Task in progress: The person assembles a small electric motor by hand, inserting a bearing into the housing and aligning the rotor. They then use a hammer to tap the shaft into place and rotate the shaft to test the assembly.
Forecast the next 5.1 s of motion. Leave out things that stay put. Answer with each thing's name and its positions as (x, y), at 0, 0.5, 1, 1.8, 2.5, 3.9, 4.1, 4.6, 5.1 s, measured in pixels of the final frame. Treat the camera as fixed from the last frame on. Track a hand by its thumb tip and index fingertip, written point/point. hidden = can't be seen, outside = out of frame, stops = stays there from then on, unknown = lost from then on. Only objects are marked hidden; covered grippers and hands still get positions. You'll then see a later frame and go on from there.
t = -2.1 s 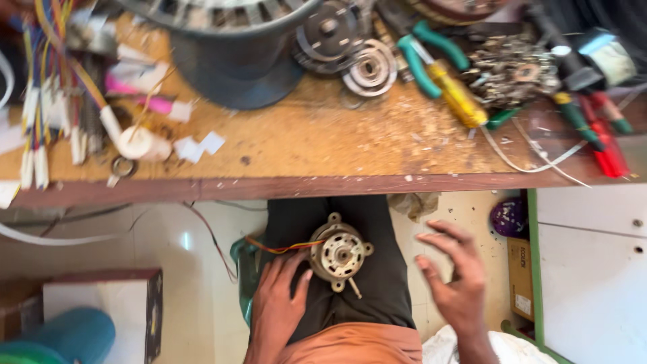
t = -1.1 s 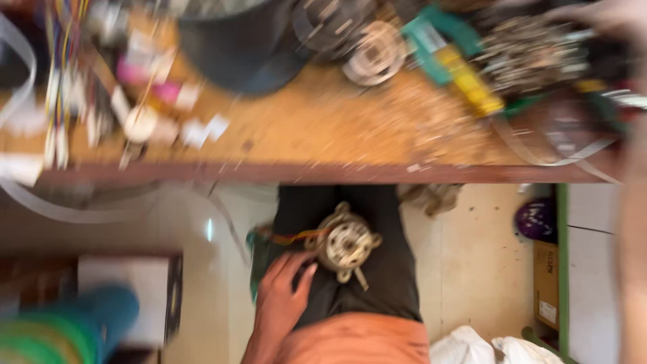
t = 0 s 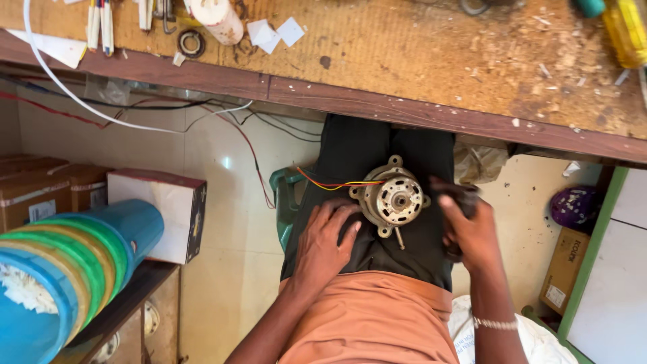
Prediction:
small metal electric motor with wires: (392, 198) (397, 195) (395, 205) (406, 213) (409, 212) (404, 207) stops
heavy dark steel bolt-shaped hammering tool: (456, 212) (442, 195) (444, 203) (457, 211) (438, 230) (479, 249) (476, 271) (462, 239) (471, 228)
left hand: (356, 225)/(357, 210) (381, 232)/(350, 190) (382, 227)/(366, 189) (403, 252)/(384, 175) (397, 243)/(394, 181) (393, 228)/(387, 180) (391, 220)/(386, 179) (389, 211)/(390, 179) (396, 223)/(391, 182)
right hand: (446, 199)/(438, 191) (422, 171)/(418, 178) (417, 196)/(412, 172) (428, 209)/(438, 173) (406, 250)/(437, 193) (465, 250)/(484, 223) (450, 271)/(459, 256) (435, 236)/(458, 215) (439, 224)/(463, 206)

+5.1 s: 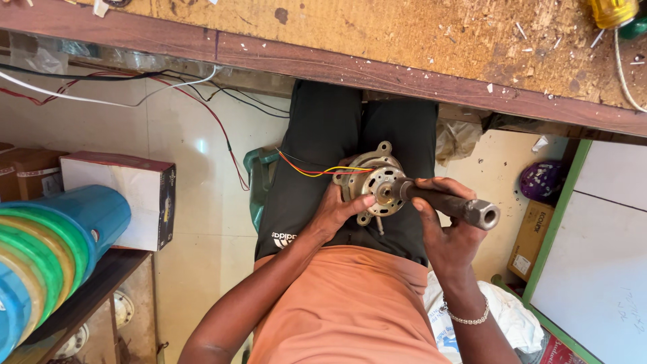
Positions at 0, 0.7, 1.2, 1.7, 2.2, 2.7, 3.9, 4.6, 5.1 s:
heavy dark steel bolt-shaped hammering tool: (445, 202) (529, 302) (545, 306) (536, 299) (458, 234) (504, 304) (488, 243) (582, 295) (641, 8)
left hand: (371, 200)/(367, 159) (371, 197)/(371, 161) (355, 180)/(369, 165) (358, 179)/(372, 162) (371, 217)/(358, 146) (377, 209)/(375, 158) (374, 198)/(372, 155) (342, 170)/(363, 152) (352, 207)/(358, 168)
right hand: (414, 200)/(438, 180) (461, 264)/(491, 246) (482, 264)/(518, 252) (487, 258)/(529, 247) (434, 222)/(463, 209) (419, 223)/(440, 215) (459, 223)/(490, 219) (556, 243)/(566, 228) (618, 57)/(644, 32)

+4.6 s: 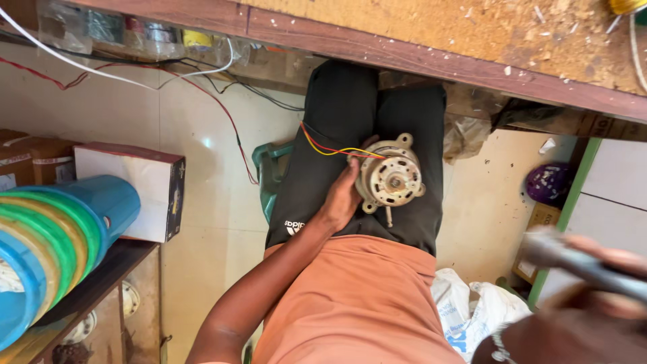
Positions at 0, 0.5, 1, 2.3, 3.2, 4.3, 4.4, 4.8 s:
small metal electric motor with wires: (391, 176) (384, 182) (358, 182) (379, 185) (414, 198) (420, 171) (416, 173) (385, 178)
heavy dark steel bolt-shaped hammering tool: (596, 270) outside (611, 24) (626, 18) (626, 18) (626, 18) (626, 18) (639, 29)
left hand: (354, 160)/(374, 144) (364, 196)/(370, 159) (318, 184)/(356, 159) (331, 188)/(374, 175) (410, 227)/(364, 147) (390, 207)/(381, 140) (390, 204)/(381, 141) (346, 154)/(382, 152)
right hand: (569, 221)/(579, 206) (627, 43)/outside (606, 49)/outside (476, 187)/(430, 164) (415, 240)/(426, 162) (401, 188)/(458, 148) (399, 197)/(451, 152) outside

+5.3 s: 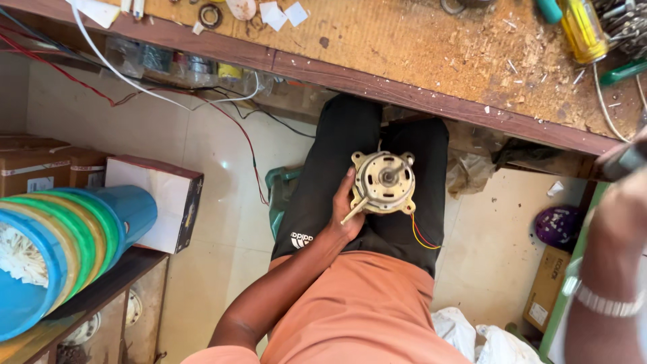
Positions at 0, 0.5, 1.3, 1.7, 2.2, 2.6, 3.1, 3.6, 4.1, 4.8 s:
small metal electric motor with wires: (384, 183) (395, 201) (407, 214) (413, 220) (411, 219) (412, 217) (413, 222) (407, 220) (403, 216) (367, 204)
heavy dark steel bolt-shaped hammering tool: (627, 160) (427, 230) (479, 237) (476, 246) (474, 258) (514, 264) (445, 267) (420, 266) (411, 255) (602, 57)
left hand: (350, 172)/(370, 169) (365, 178)/(383, 177) (377, 186)/(400, 190) (386, 190)/(403, 198) (394, 199)/(403, 196) (406, 221)/(400, 181) (408, 228)/(402, 186) (403, 229)/(399, 191) (398, 226)/(390, 187) (336, 215)/(362, 181)
right hand: (627, 143)/(638, 132) (428, 237)/(429, 214) (472, 251)/(468, 229) (468, 265)/(465, 243) (483, 271)/(480, 250) (497, 283)/(501, 266) (437, 285)/(431, 266) (417, 289)/(415, 260) (407, 284)/(411, 257) (582, 73)/(593, 60)

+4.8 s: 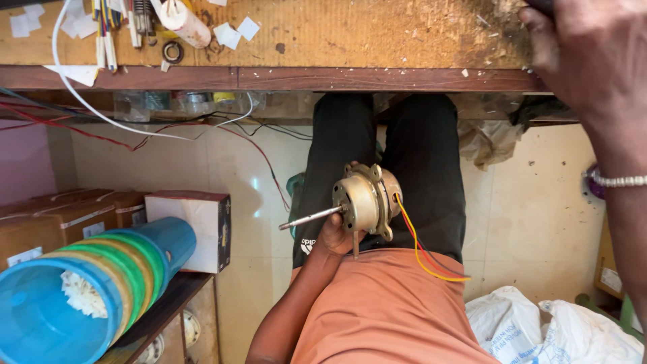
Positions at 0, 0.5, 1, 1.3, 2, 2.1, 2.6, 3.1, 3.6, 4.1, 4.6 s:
small metal electric motor with wires: (368, 201) (370, 201) (386, 190) (384, 185) (413, 200) (411, 197) (407, 193) (431, 175) (400, 200) (399, 202) (388, 202)
heavy dark steel bolt-shaped hammering tool: (543, 5) (493, 41) stops
left hand: (337, 218)/(359, 179) (367, 222)/(348, 175) (401, 208)/(368, 165) (403, 205)/(378, 166) (386, 196)/(394, 173) (384, 193)/(398, 173) (389, 187)/(383, 162) (410, 235)/(371, 156) (415, 241)/(362, 163) (415, 245)/(371, 161) (393, 251)/(363, 158)
right hand: (544, 22)/(550, 6) (429, 220)/(423, 189) (443, 225)/(445, 214) (443, 222)/(447, 215) (510, 199)/(497, 201) (498, 203)/(487, 205) (468, 201)/(464, 193) (472, 173)/(449, 158) (437, 224)/(419, 163) (431, 229)/(405, 166) (403, 245)/(398, 167)

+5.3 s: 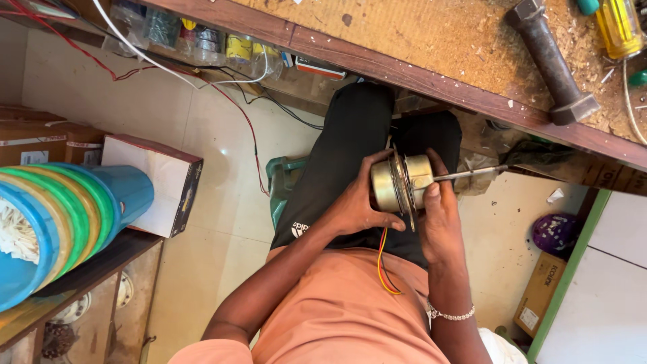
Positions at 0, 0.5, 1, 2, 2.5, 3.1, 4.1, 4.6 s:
small metal electric motor with wires: (402, 184) (383, 189) (390, 190) (409, 207) (415, 207) (427, 219) (417, 211) (419, 215)
heavy dark steel bolt-shaped hammering tool: (551, 63) (551, 63) (551, 55) (513, 263) (561, 287) (503, 267) (575, 285) (499, 245)
left hand: (402, 228)/(385, 152) (362, 215)/(373, 150) (376, 212)/(379, 162) (406, 251)/(391, 167) (421, 250)/(409, 174) (412, 260)/(425, 186) (414, 242)/(409, 173) (407, 240)/(413, 180)
right hand: (438, 185)/(429, 153) (424, 223)/(421, 174) (536, 63)/(571, 35) (525, 266)/(537, 260) (563, 278)/(571, 277) (503, 260)/(524, 252) (571, 289)/(597, 280) (533, 264)/(545, 252)

